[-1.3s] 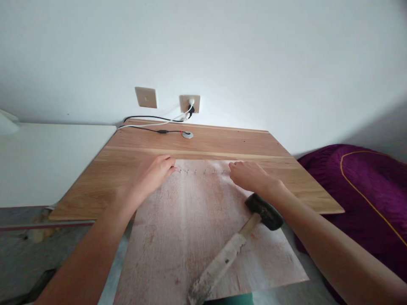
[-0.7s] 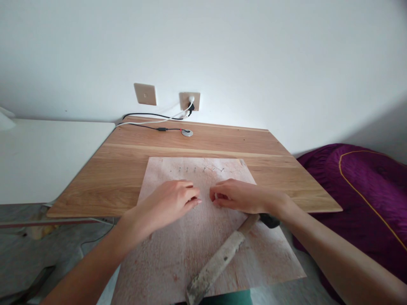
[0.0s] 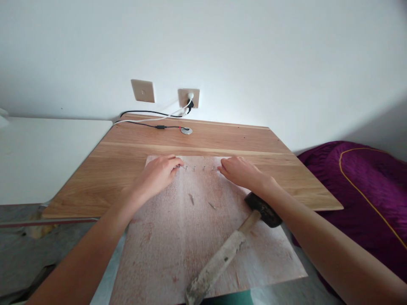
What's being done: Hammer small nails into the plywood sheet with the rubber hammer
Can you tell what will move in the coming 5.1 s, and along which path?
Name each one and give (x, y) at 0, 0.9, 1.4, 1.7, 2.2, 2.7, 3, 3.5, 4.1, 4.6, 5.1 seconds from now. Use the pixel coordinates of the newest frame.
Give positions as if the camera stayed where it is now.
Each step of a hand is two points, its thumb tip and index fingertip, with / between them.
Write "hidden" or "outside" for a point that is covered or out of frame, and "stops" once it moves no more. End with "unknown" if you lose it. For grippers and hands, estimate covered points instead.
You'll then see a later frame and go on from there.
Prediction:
small metal nail: (179, 167) (181, 171) (189, 182) (187, 187) (182, 185) stops
small metal nail: (219, 169) (223, 168) (206, 191) (201, 196) stops
small metal nail: (186, 168) (186, 168) (186, 168) (186, 168) (186, 168) (187, 167) (189, 166) (191, 167) (191, 163) (187, 189) (185, 205)
small metal nail: (212, 168) (212, 168) (212, 168) (212, 168) (212, 168) (214, 166) (211, 177) (203, 201) (199, 206) stops
left hand: (178, 168)/(183, 169) (177, 172)/(180, 174) (187, 185)/(192, 185) (187, 189)/(190, 191) (184, 166)/(187, 163) (187, 168)/(188, 172) (190, 168)/(187, 170) (185, 168)/(190, 172) (191, 162)/(189, 165) (185, 191)/(194, 187) (182, 206)/(185, 209)
right hand: (220, 166)/(226, 171) (228, 166)/(224, 169) (211, 193)/(204, 197) (205, 200)/(201, 201) (211, 166)/(219, 170) (219, 166)/(215, 167) (215, 176)/(206, 177) (205, 204)/(203, 208) (207, 168)/(209, 166) (204, 167)/(209, 172) (209, 167)/(205, 170)

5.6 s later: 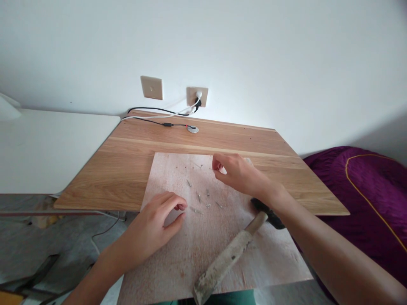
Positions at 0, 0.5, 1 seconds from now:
small metal nail: (214, 170) (214, 192) (217, 196)
right hand: (218, 170)/(213, 170) (218, 194)/(215, 198) (211, 176)/(209, 174)

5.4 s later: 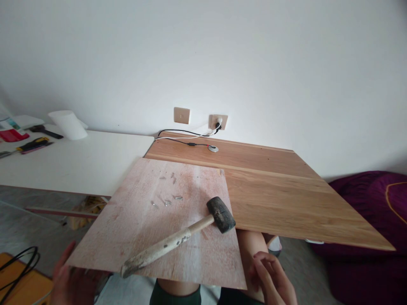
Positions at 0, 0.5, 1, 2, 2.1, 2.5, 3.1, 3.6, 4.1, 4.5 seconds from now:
rubber hammer with wooden handle: hidden (193, 229) (193, 229) (193, 229) (193, 229) (193, 229) (193, 229) (305, 244) (325, 233) (298, 192)
plywood sheet: hidden (173, 213) (173, 213) (197, 219) (206, 220) (231, 225) stops
small metal nail: (163, 178) (163, 178) (163, 178) (163, 178) (163, 178) (163, 178) (217, 185) (218, 185) (234, 175) (249, 176)
right hand: (256, 258)/(255, 265) (256, 257)/(253, 259) (249, 233)/(247, 217) (240, 197)/(234, 193) (248, 197)/(240, 193) (281, 195)/(271, 191) (266, 236)/(257, 230) (295, 232)/(296, 234) (311, 213)/(304, 217) (280, 187)/(281, 192)

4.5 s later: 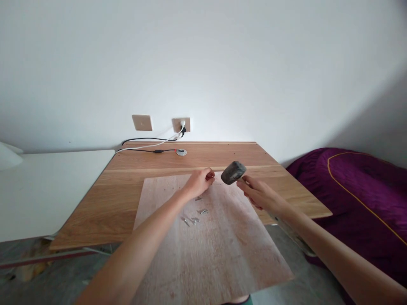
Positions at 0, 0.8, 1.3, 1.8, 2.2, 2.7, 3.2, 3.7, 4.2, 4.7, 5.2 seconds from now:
rubber hammer with wooden handle: (249, 186) (246, 193) (247, 195) (247, 195) (248, 196) (247, 188) (248, 195) (248, 185) (248, 194) (244, 190) (249, 195)
small metal nail: (213, 177) (221, 179) stops
left hand: (213, 180)/(214, 179) (220, 182)/(220, 181) (221, 182)/(220, 182) (220, 183)/(222, 183) (220, 183)/(221, 180) (221, 184)/(223, 174) (220, 183)/(223, 176) (218, 182)/(223, 171) stops

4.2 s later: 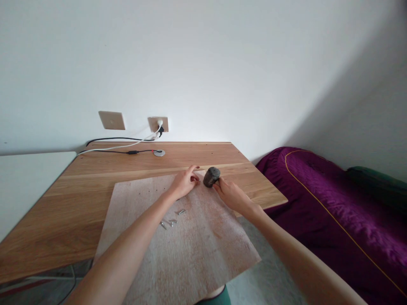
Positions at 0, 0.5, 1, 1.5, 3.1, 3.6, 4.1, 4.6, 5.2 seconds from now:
left hand: (197, 183)/(201, 169) (196, 182)/(200, 168) (198, 183)/(201, 169) (198, 183)/(199, 166) (193, 179)/(194, 174) (192, 183)/(192, 183) (191, 184)/(191, 183) (189, 184)/(192, 174) (190, 184)/(191, 173)
right hand: (215, 185)/(217, 186) (211, 181)/(213, 183) (215, 184)/(216, 187) (213, 181)/(214, 183) (216, 186)/(218, 187) (216, 186)/(219, 186) (214, 183)/(218, 191) (205, 176)/(209, 182) (205, 181)/(208, 187)

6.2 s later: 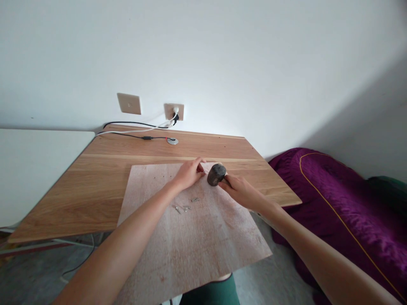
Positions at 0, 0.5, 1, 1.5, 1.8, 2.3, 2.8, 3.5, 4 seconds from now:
rubber hammer with wooden handle: (232, 188) (231, 179) (231, 188) (230, 181) (232, 184) (232, 193) stops
small metal nail: (186, 185) (186, 185) (186, 185) (186, 185) (186, 185) (186, 185) (186, 185) (194, 178) (196, 171)
left hand: (202, 174)/(206, 164) (201, 173)/(208, 163) (202, 174)/(208, 163) (201, 173)/(207, 164) (201, 173)/(206, 163) (201, 173)/(207, 163) (196, 173)/(202, 164) (190, 180)/(196, 182) (195, 174)/(197, 172)
right hand: (220, 181)/(222, 187) (217, 171)/(219, 176) (219, 181)/(220, 186) (216, 173)/(218, 178) (218, 177)/(222, 184) (220, 184)/(218, 185) stops

